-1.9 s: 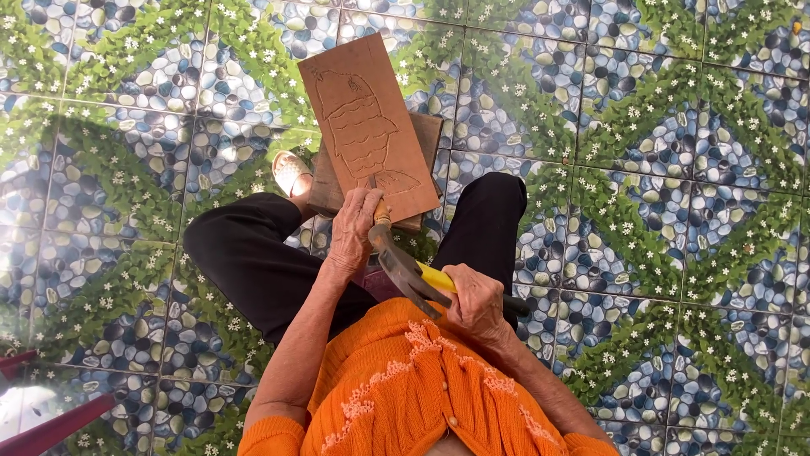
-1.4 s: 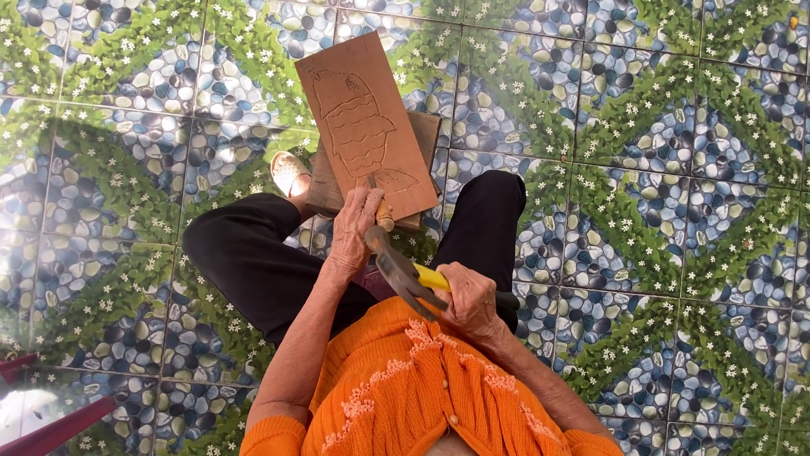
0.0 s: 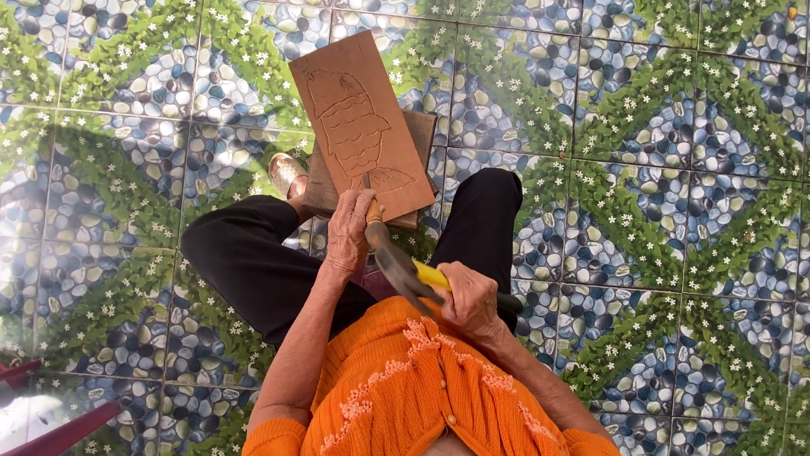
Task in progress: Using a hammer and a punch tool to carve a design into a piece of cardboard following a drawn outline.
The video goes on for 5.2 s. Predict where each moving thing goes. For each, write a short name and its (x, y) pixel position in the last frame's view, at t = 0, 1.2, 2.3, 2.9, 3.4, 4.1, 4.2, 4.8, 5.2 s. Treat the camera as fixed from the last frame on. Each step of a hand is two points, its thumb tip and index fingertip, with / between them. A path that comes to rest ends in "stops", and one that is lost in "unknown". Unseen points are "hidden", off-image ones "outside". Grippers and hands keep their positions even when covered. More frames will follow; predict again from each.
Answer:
claw hammer with yellow and black handle: (427, 274) (432, 224) (432, 229) (436, 267) (430, 277) (430, 261) (431, 262) (438, 226) (437, 226)
wooden-handled punch tool: (372, 206) (343, 209) (364, 205) (378, 202) (379, 206) (377, 203) (376, 203) (336, 206) (335, 208)
left hand: (386, 207)/(374, 193) (357, 206)/(348, 193) (378, 206)/(369, 188) (372, 207)/(382, 186) (375, 212)/(383, 189) (382, 207)/(381, 189) (381, 205)/(381, 188) (351, 203)/(341, 191) (352, 205)/(340, 193)
right hand: (442, 286)/(437, 277) (437, 241)/(446, 246) (438, 248)/(445, 249) (444, 281)/(445, 271) (434, 286)/(439, 279) (438, 274)/(440, 265) (442, 275)/(443, 264) (450, 238)/(447, 249) (450, 236)/(447, 247)

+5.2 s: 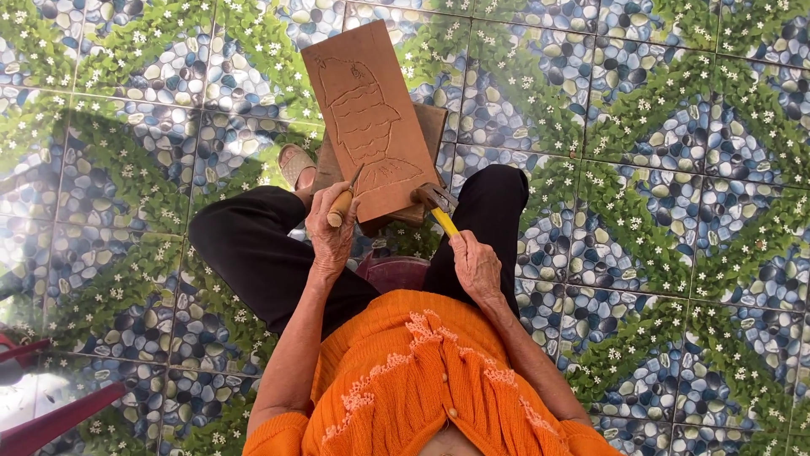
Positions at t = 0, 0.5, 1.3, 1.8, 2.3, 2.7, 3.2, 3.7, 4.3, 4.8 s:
claw hammer with yellow and black handle: (444, 222) (444, 222) (443, 223) (410, 252) (415, 250) (415, 251) (413, 238) (438, 220) stops
wooden-handled punch tool: (343, 200) (350, 200) (351, 197) (363, 186) (360, 184) (359, 183) (358, 183) (351, 185) stops
left hand: (360, 197)/(348, 185) (364, 198)/(354, 185) (363, 192)/(356, 179) (376, 187)/(366, 174) (374, 185)/(366, 173) (372, 183)/(364, 173) (372, 183)/(363, 172) (364, 183)/(357, 170) stops
right hand: (456, 232)/(453, 243) (456, 234)/(453, 244) (454, 236)/(453, 244) (423, 264)/(419, 251) (429, 264)/(423, 249) (432, 266)/(424, 250) (425, 253)/(423, 262) (447, 231)/(444, 231) stops

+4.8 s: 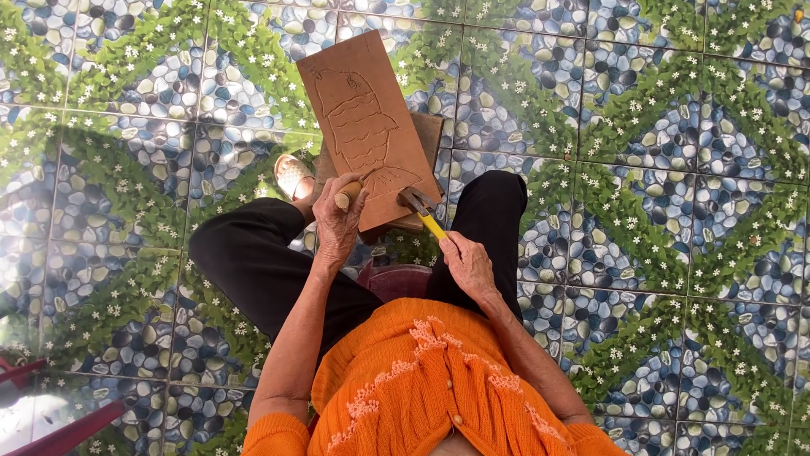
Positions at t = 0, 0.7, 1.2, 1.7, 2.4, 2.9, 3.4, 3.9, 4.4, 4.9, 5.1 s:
claw hammer with yellow and black handle: (434, 227) (433, 227) (434, 226) (433, 225) (434, 225) (443, 223) (427, 231) (427, 221) (431, 223) (445, 201) (444, 217)
wooden-handled punch tool: (351, 191) (359, 186) (356, 172) (357, 176) (361, 178) (364, 173) (370, 171) (367, 170) (366, 170) (357, 175) (350, 181)
left hand: (365, 188)/(358, 176) (373, 184)/(368, 173) (372, 170)/(367, 162) (373, 175)/(368, 164) (376, 177)/(369, 168) (378, 174)/(371, 164) (382, 173)/(378, 170) (383, 177)/(378, 167) (383, 172)/(379, 168) (372, 172)/(366, 162) (366, 175)/(358, 162)
right hand: (443, 237)/(440, 237) (444, 236)/(440, 236) (444, 236)/(440, 235) (444, 237)/(438, 235) (444, 235)/(440, 234) (452, 239)/(446, 230) (446, 247)/(439, 225) (445, 231)/(431, 224) (447, 240)/(441, 257) (460, 220)/(443, 227) (455, 233)/(443, 242)

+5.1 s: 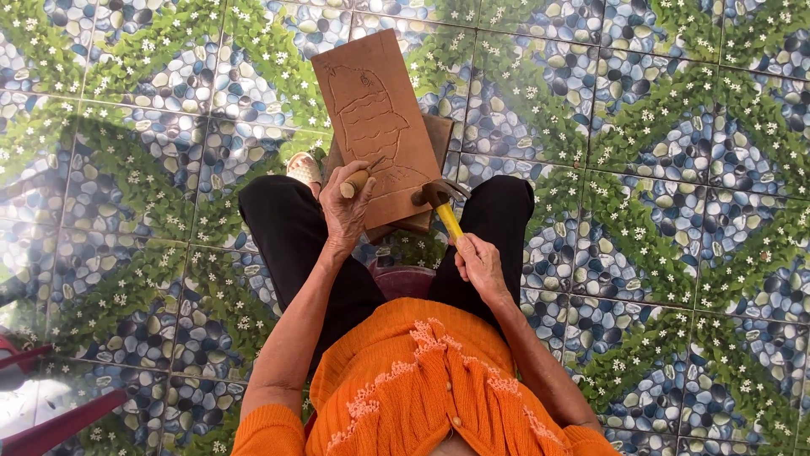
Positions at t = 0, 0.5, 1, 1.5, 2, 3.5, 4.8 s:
wooden-handled punch tool: (357, 181) (367, 179) (377, 173) (378, 174) (376, 167) stops
left hand: (373, 175)/(366, 162) (385, 177)/(378, 166) (393, 174)/(385, 161) (394, 169)/(392, 167) (393, 169)/(387, 171) (393, 169)/(387, 169) (387, 167)/(382, 155)
right hand: (460, 236)/(447, 245) (460, 235)/(449, 244) (468, 232)/(454, 234) (452, 241)/(443, 232) (454, 239)/(445, 228) (451, 228)/(442, 211) (462, 228)/(450, 237)

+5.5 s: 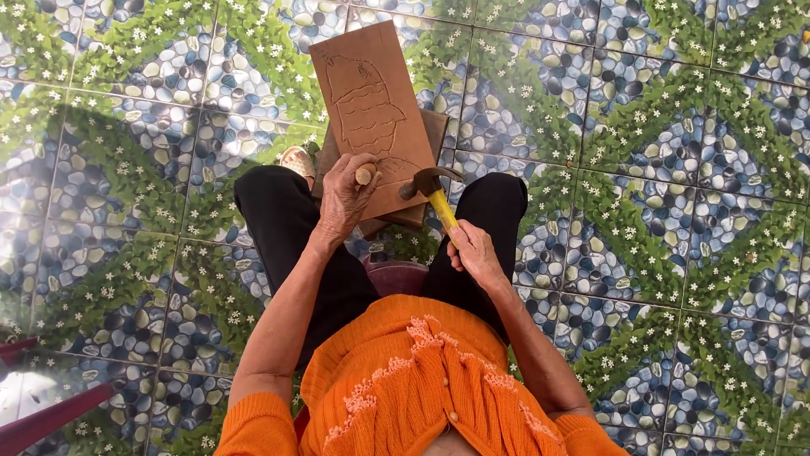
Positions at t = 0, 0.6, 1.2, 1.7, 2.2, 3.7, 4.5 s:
right hand: (452, 227)/(444, 238) (452, 226)/(444, 238) (441, 228)/(435, 206) (446, 240)/(442, 216) (466, 233)/(451, 225) (453, 236)/(445, 246) (467, 238)/(461, 219)

